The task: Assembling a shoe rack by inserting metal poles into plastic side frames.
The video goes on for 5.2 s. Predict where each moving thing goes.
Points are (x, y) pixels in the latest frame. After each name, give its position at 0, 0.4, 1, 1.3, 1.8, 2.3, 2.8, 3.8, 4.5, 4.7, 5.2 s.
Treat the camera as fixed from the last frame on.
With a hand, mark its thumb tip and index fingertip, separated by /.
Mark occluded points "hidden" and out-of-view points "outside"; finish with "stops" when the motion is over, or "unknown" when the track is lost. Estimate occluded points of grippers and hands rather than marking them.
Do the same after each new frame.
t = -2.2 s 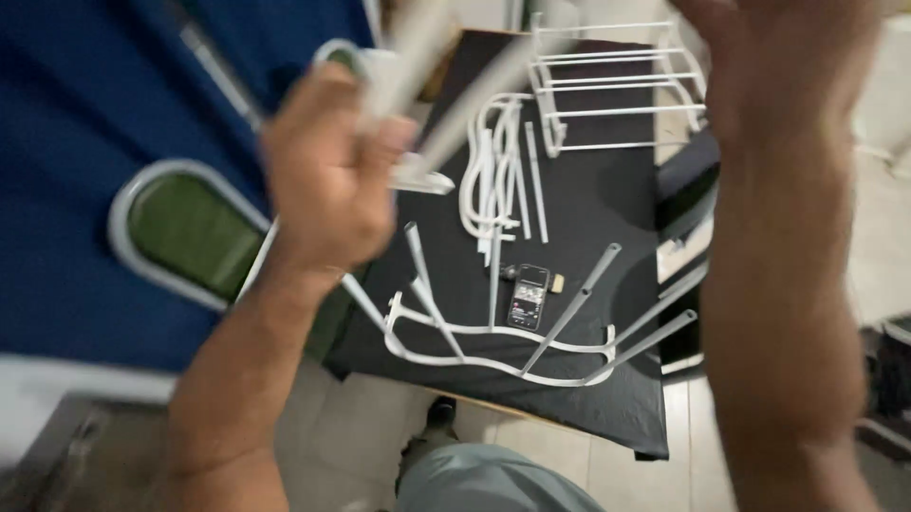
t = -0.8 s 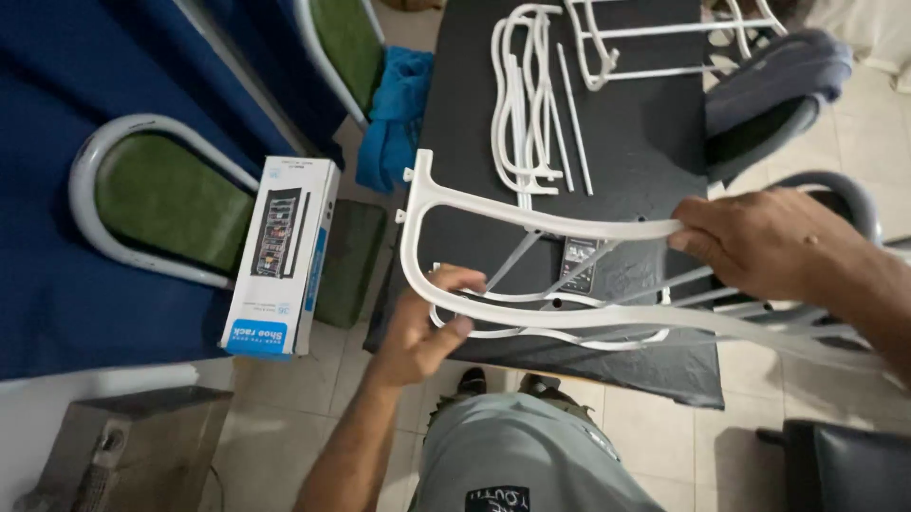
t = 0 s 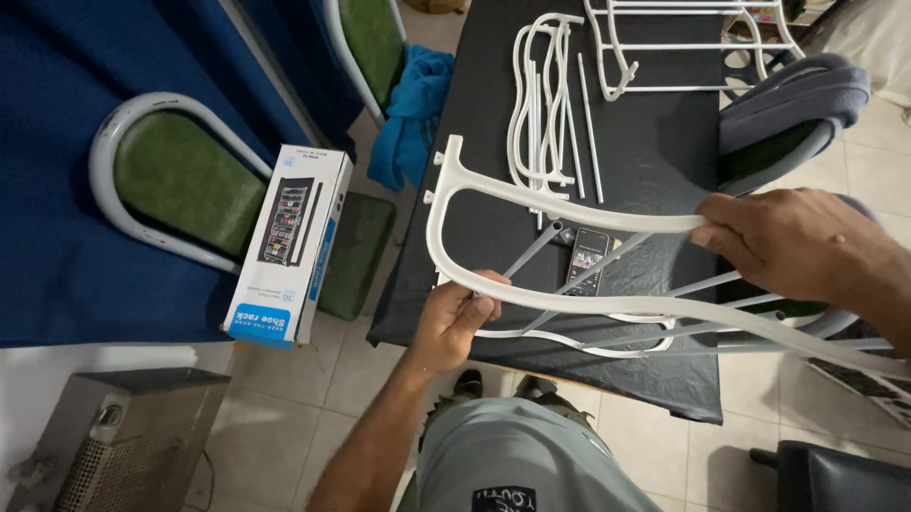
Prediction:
white wavy plastic side frame: (669, 267) (667, 265) (666, 279) (671, 286) (670, 293) (665, 289) (658, 287) (645, 271) stops
left hand: (488, 300)/(508, 287) (490, 296)/(510, 286) (481, 288)/(482, 317) (445, 254)/(483, 241) (557, 248)/(572, 250) (552, 233)/(565, 244) (546, 234)/(557, 243) (483, 302)/(511, 287) (487, 295)/(492, 301) (487, 295)/(494, 301) (471, 291)/(481, 310)
right hand: (700, 238)/(724, 235) (692, 237)/(725, 236) (696, 246)/(723, 243) (702, 251)/(723, 242) (693, 259)/(715, 255) (687, 256)/(710, 252) (680, 254)/(707, 253) (677, 245)/(693, 240) (685, 246)/(693, 241) (688, 245)/(700, 241) (685, 247)/(706, 245)

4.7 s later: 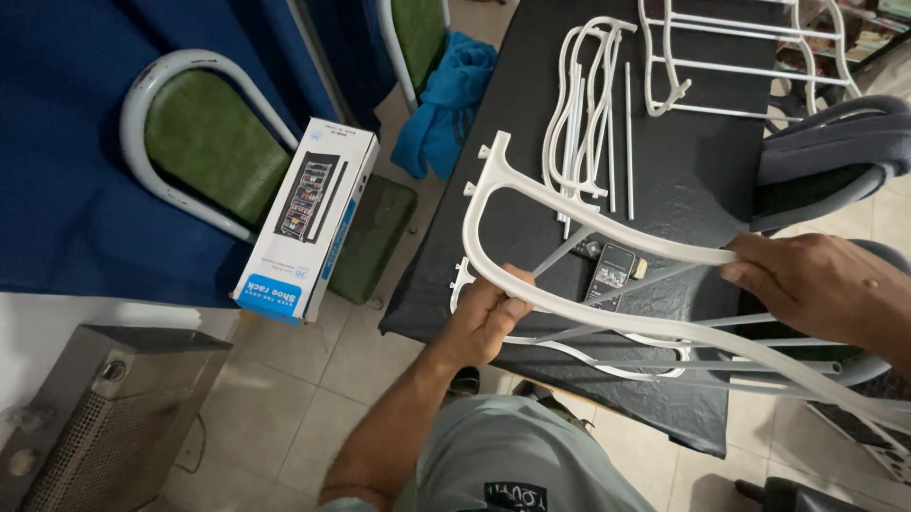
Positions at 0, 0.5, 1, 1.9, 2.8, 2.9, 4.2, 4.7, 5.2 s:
white wavy plastic side frame: (676, 292) (681, 294) (694, 297) outside (777, 314) (744, 309) (797, 328) stops
left hand: (523, 300)/(528, 307) (512, 295)/(515, 316) (513, 278)/(511, 313) unknown
right hand: (732, 274)/(743, 271) (728, 275)/(749, 275) (720, 278)/(742, 278) (817, 465)/(786, 446) (751, 393)/(774, 362) (719, 376)/(734, 353) unknown

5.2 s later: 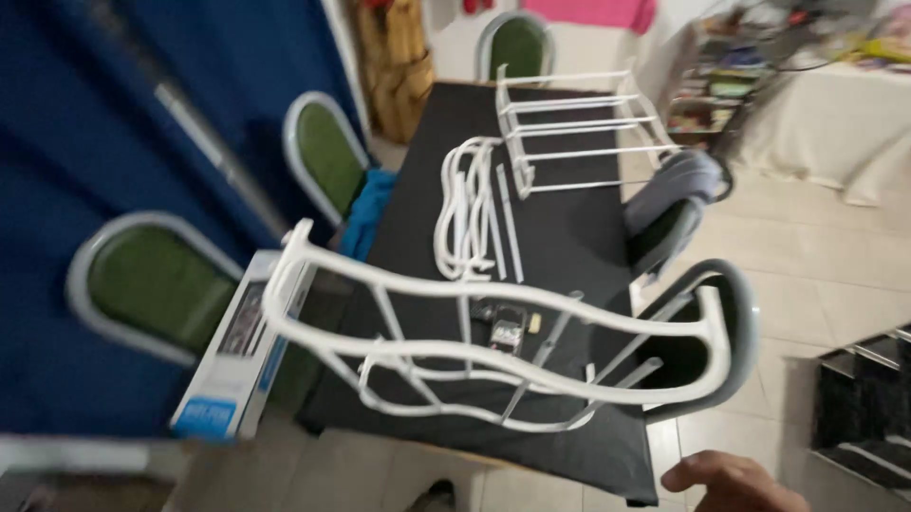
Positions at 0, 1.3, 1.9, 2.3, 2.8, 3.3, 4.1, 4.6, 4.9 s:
white wavy plastic side frame: (491, 324) (456, 329) (465, 326) (464, 330) (455, 319) (464, 317) (450, 322) stops
right hand: outside/(728, 464) (437, 368)/(432, 356) (441, 369)/(439, 350) (445, 380)/(430, 350) (412, 357)/(415, 348) (446, 360)/(432, 347) (432, 358)/(424, 348) stops

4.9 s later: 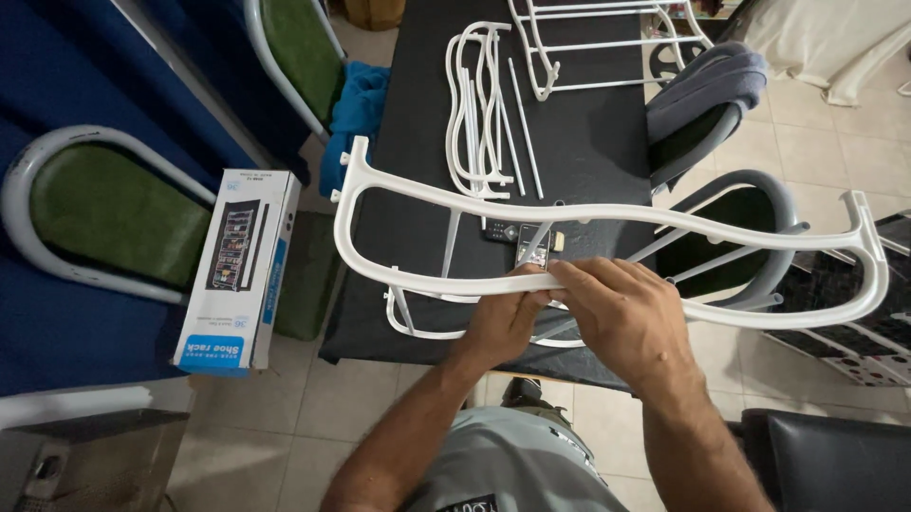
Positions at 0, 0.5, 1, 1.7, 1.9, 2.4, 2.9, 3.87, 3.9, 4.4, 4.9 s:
white wavy plastic side frame: (605, 250) (591, 249) (580, 247) (580, 246) (580, 249) (573, 249) (568, 246) (556, 237) (556, 236) (558, 230) (558, 239)
left hand: (544, 288)/(551, 296) (499, 256)/(534, 252) (573, 225)/(571, 246) (577, 227)/(571, 251) (576, 228)/(574, 247) (520, 281)/(557, 285) (522, 286)/(534, 271) (654, 303)/(674, 299) (654, 302)/(673, 301) (646, 302)/(654, 312) (659, 297)/(635, 325)
right hand: (560, 286)/(550, 272) (598, 271)/(592, 242) (586, 219)/(591, 213) (585, 221)/(571, 206) (579, 222)/(573, 215) (571, 224)/(574, 223) (594, 226)/(586, 185) (683, 305)/(679, 297) (683, 304)/(679, 296) (679, 296)/(681, 290) (677, 307)/(679, 304)

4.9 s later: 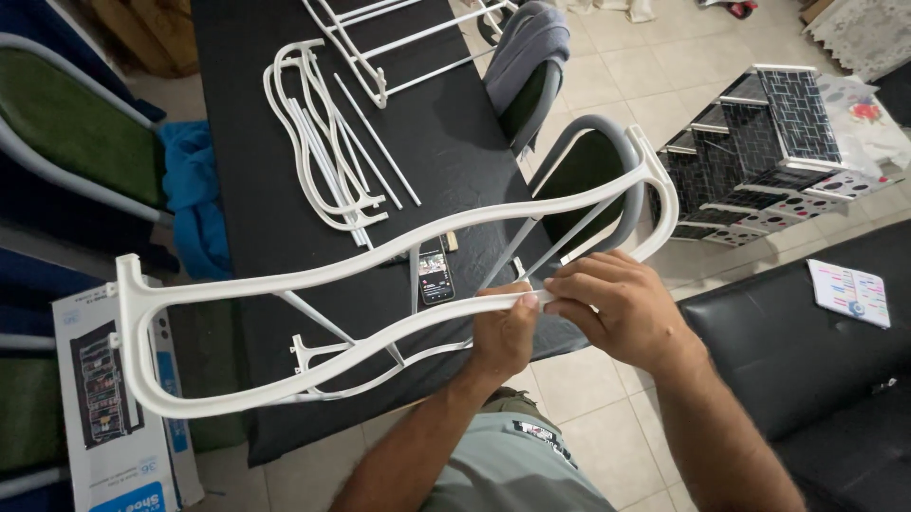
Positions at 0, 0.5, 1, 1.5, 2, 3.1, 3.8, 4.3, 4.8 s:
white wavy plastic side frame: (420, 276) (427, 278) (425, 279) (416, 282) (420, 287) (401, 275) (400, 273) (393, 267) (385, 270)
left hand: (533, 294)/(525, 324) (525, 236)/(526, 229) (537, 217)/(544, 239) (537, 202)/(536, 230) (528, 197)/(529, 233) (527, 194)/(523, 233) (520, 191)/(521, 226) (518, 188)/(520, 221) (514, 186)/(517, 219)
right hand: (546, 306)/(548, 299) (551, 215)/(541, 198) (542, 218)/(539, 217) (622, 255)/(617, 223) (604, 272)/(621, 246) (623, 259)/(633, 233) (597, 182)/(613, 161) (591, 179)/(600, 180) (597, 171)/(581, 198)

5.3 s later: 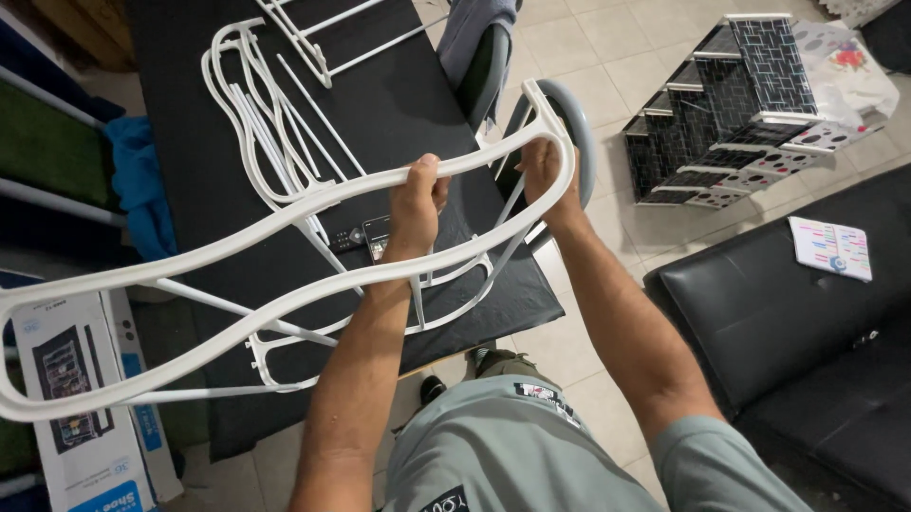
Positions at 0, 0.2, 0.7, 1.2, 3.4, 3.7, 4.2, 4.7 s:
white wavy plastic side frame: (299, 253) (295, 254) (294, 251) (296, 263) (321, 260) (350, 249) (595, 61) (577, 203)
white side frame with metal poles attached: (373, 320) (373, 320) (373, 320) (373, 320) (373, 320) (373, 320) (235, 355) (190, 374)
left hand: (435, 155)/(443, 193) (435, 157)/(445, 194) (431, 155)/(442, 191) (442, 162)/(444, 199) (467, 388)/(462, 400) (327, 391)/(318, 378) (164, 442)/(189, 391) (54, 493)/(185, 416)
right hand: (534, 131)/(519, 162) (528, 131)/(519, 159) (529, 125)/(513, 164) (569, 115)/(539, 115) (421, 300)/(405, 191) (426, 294)/(453, 267) (625, 208)/(625, 204) (649, 213)/(610, 207)

